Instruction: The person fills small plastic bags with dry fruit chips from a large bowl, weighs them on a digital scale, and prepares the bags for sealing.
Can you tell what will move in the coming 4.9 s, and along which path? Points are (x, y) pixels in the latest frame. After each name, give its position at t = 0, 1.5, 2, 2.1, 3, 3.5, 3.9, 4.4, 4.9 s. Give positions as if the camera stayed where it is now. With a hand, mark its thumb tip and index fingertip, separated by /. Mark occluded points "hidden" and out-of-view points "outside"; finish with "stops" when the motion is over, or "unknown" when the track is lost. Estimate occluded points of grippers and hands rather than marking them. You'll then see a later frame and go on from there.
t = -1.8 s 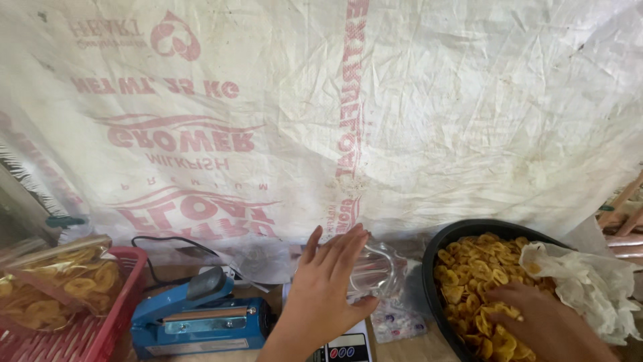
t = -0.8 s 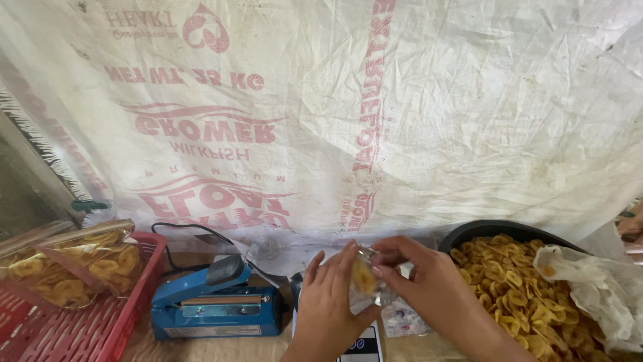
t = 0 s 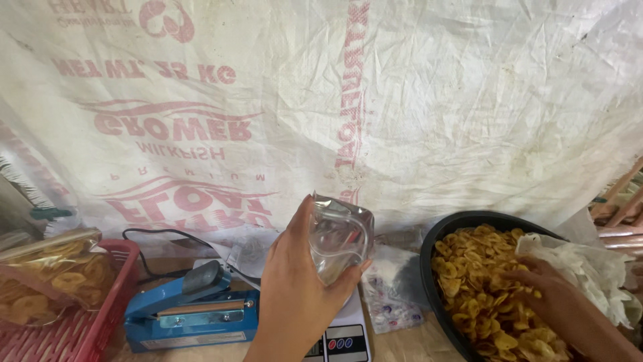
clear and silver zip pouch: (335, 251) (358, 276) (357, 278) (365, 271) (322, 241) (325, 241) (325, 240) (325, 242) (328, 244)
yellow banana chip: hidden hidden (436, 249) (407, 249) hidden hidden hidden hidden hidden
left hand: (364, 266)/(304, 199) (384, 305)/(343, 228) (396, 299)/(369, 229) (399, 296)/(373, 224) (351, 245)/(292, 203) (353, 248)/(296, 205) (353, 247)/(296, 202) (353, 249)/(295, 204) (356, 252)/(300, 205)
right hand: (513, 294)/(506, 274) (470, 319)/(469, 306) (443, 257)/(447, 250) (413, 254)/(414, 240) (505, 318)/(508, 296) (498, 276)/(503, 268) (506, 304)/(508, 285) (515, 282)/(515, 268) (516, 299)/(513, 287)

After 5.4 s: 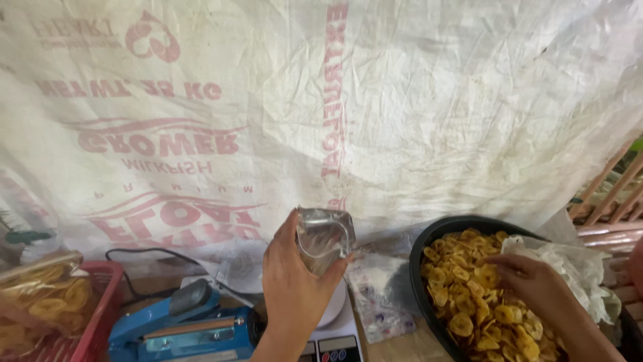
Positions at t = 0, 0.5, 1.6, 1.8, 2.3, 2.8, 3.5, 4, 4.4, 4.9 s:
clear and silver zip pouch: (320, 251) (298, 267) (336, 259) (321, 256) (325, 255) (313, 253) (353, 257) (346, 270) (342, 321) (329, 301)
left hand: (348, 260)/(291, 215) (341, 264)/(303, 214) (360, 272)/(317, 210) (346, 258)/(300, 200) (349, 263)/(302, 204) (336, 257)/(289, 201) (378, 276)/(335, 221) (324, 265)/(312, 202) (309, 311)/(344, 277) (311, 296)/(351, 256)
right hand: (499, 269)/(492, 264) (482, 270)/(477, 257) (473, 260)/(463, 249) (485, 287)/(480, 277) (469, 287)/(483, 280) (489, 269)/(500, 271) (385, 229)/(386, 211) (373, 259)/(369, 249) (362, 313)/(356, 304) (465, 255)/(455, 245)

